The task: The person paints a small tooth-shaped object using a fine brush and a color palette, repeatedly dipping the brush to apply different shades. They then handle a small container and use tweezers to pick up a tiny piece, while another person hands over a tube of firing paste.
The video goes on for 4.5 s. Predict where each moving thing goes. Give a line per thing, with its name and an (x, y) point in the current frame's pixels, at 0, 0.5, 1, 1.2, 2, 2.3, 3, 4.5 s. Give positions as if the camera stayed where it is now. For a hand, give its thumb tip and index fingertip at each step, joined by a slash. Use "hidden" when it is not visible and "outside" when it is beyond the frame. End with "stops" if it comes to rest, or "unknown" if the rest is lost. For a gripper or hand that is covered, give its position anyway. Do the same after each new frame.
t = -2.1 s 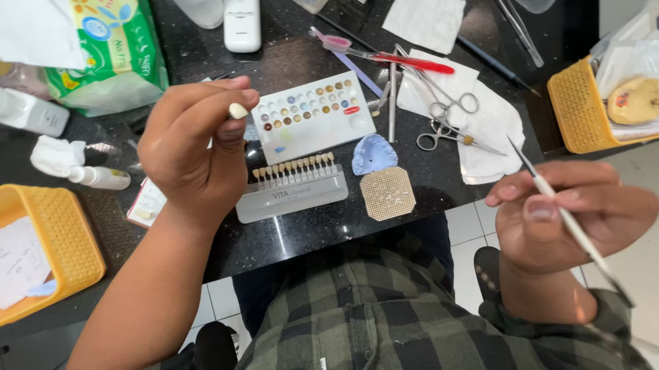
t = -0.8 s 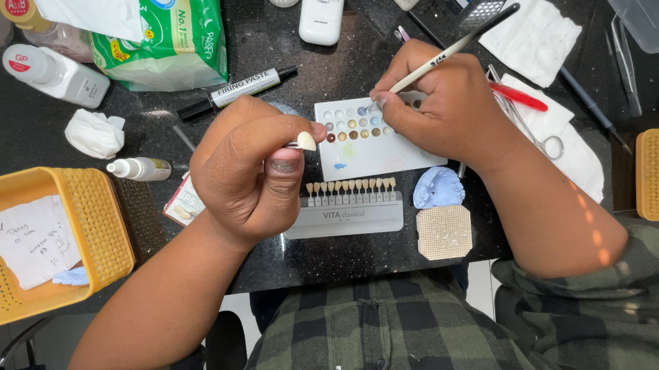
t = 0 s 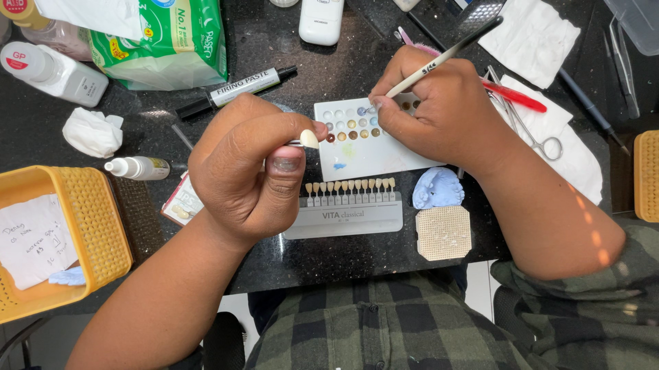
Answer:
fine white-handled brush: (435, 63) (441, 53) (439, 51) (440, 52) (440, 48) (439, 47) (443, 44) (460, 53)
right hand: (381, 102)/(383, 100) (380, 93)/(384, 95) (378, 94)/(382, 96) (379, 94)/(383, 95) (380, 90)/(384, 91) (379, 91)/(383, 92) (389, 76)/(397, 72) (390, 93)/(399, 86)

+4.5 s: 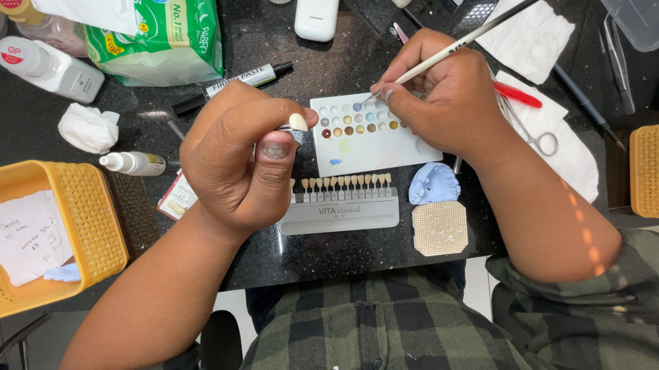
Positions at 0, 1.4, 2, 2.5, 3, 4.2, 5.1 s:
ivory tooth crown on metal holder: (298, 122) (301, 123) (297, 130) (298, 119) (298, 122) (280, 151) (272, 158)
fine white-handled brush: (449, 49) (457, 47) (619, 112) (435, 123) (438, 123) outside (561, 308)
left hand: (292, 134)/(303, 118) (297, 135)/(307, 120) (288, 145)/(303, 131) (287, 139)/(302, 120) (288, 139)/(301, 126) (285, 176)/(284, 154) (280, 188)/(282, 160)
right hand: (381, 90)/(390, 82) (389, 88)/(398, 76) (521, 102)/(520, 96) (386, 126)/(388, 120) (385, 126)/(388, 120) (646, 270)/(658, 274) (549, 267)/(556, 276)

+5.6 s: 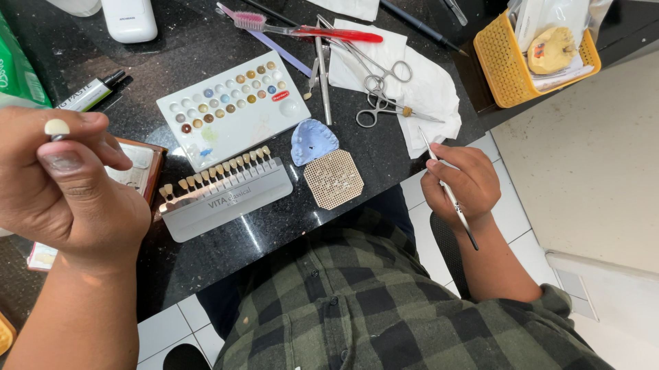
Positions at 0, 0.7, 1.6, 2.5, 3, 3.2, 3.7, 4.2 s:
ivory tooth crown on metal holder: (57, 127) (62, 127) (70, 128) (71, 119) (74, 118) (86, 115) (89, 110) (89, 109)
fine white-handled brush: (449, 192) (456, 199) (448, 202) outside outside outside (263, 2) (261, 1)
left hand: (67, 155)/(90, 132) (74, 155)/(92, 131) (79, 148)/(97, 131) (70, 119)/(92, 100) (80, 109)/(90, 95) (89, 110)/(99, 96) (92, 109)/(107, 95) (93, 112)/(106, 95)
right hand: (432, 163)/(432, 165) (437, 169)/(441, 172) (431, 174)/(436, 178) (221, 18)/(223, 8) (236, 28)/(245, 26) (227, 41)/(232, 37) (224, 54)/(228, 53) (223, 56)/(226, 54)

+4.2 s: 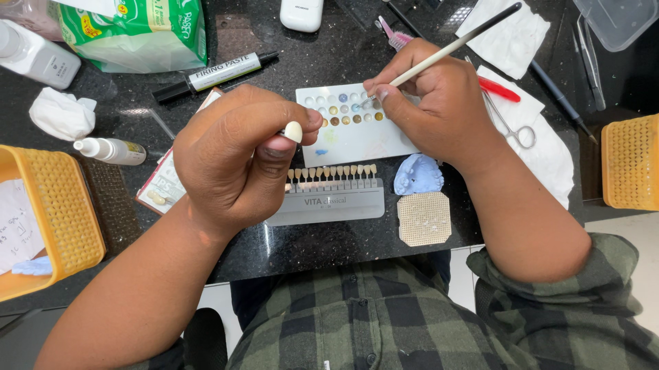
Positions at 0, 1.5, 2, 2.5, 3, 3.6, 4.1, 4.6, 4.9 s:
ivory tooth crown on metal holder: (293, 132) (331, 138) (351, 174) (366, 175) (369, 186) (368, 191) stops
fine white-handled brush: (441, 53) (523, 34) (529, 133) (515, 177) (513, 206) (512, 214) (514, 214) (515, 222) (513, 222)
left hand: (301, 140)/(307, 120) (325, 140)/(331, 132) (340, 167)/(337, 171) (357, 176)/(362, 172) (343, 184)/(361, 182) (330, 186)/(360, 187) (330, 186)/(358, 190) stops
right hand: (378, 89)/(381, 87) (451, 59)/(451, 49) (444, 149)/(454, 131) (429, 177)/(455, 157) (413, 198)/(439, 182) (408, 208)/(433, 191) (417, 213)/(435, 190) (414, 205)/(432, 194) (413, 218)/(431, 194)

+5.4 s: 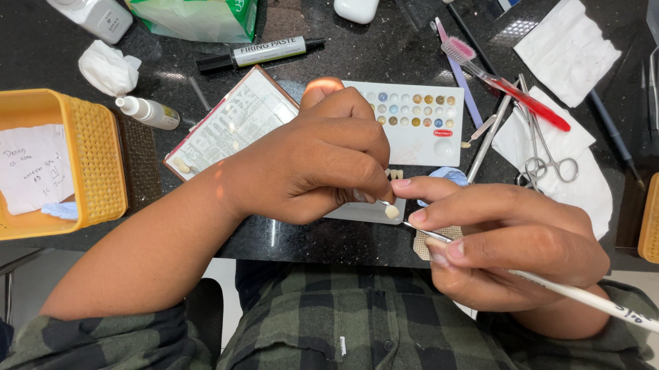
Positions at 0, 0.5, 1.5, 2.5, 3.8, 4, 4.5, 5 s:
right hand: (424, 239)/(459, 232) (416, 247)/(450, 234) (421, 243)/(451, 233) (426, 241)/(454, 233) (429, 250)/(451, 246) (425, 242)/(456, 237) (418, 246)/(448, 242) (423, 244)/(453, 237)

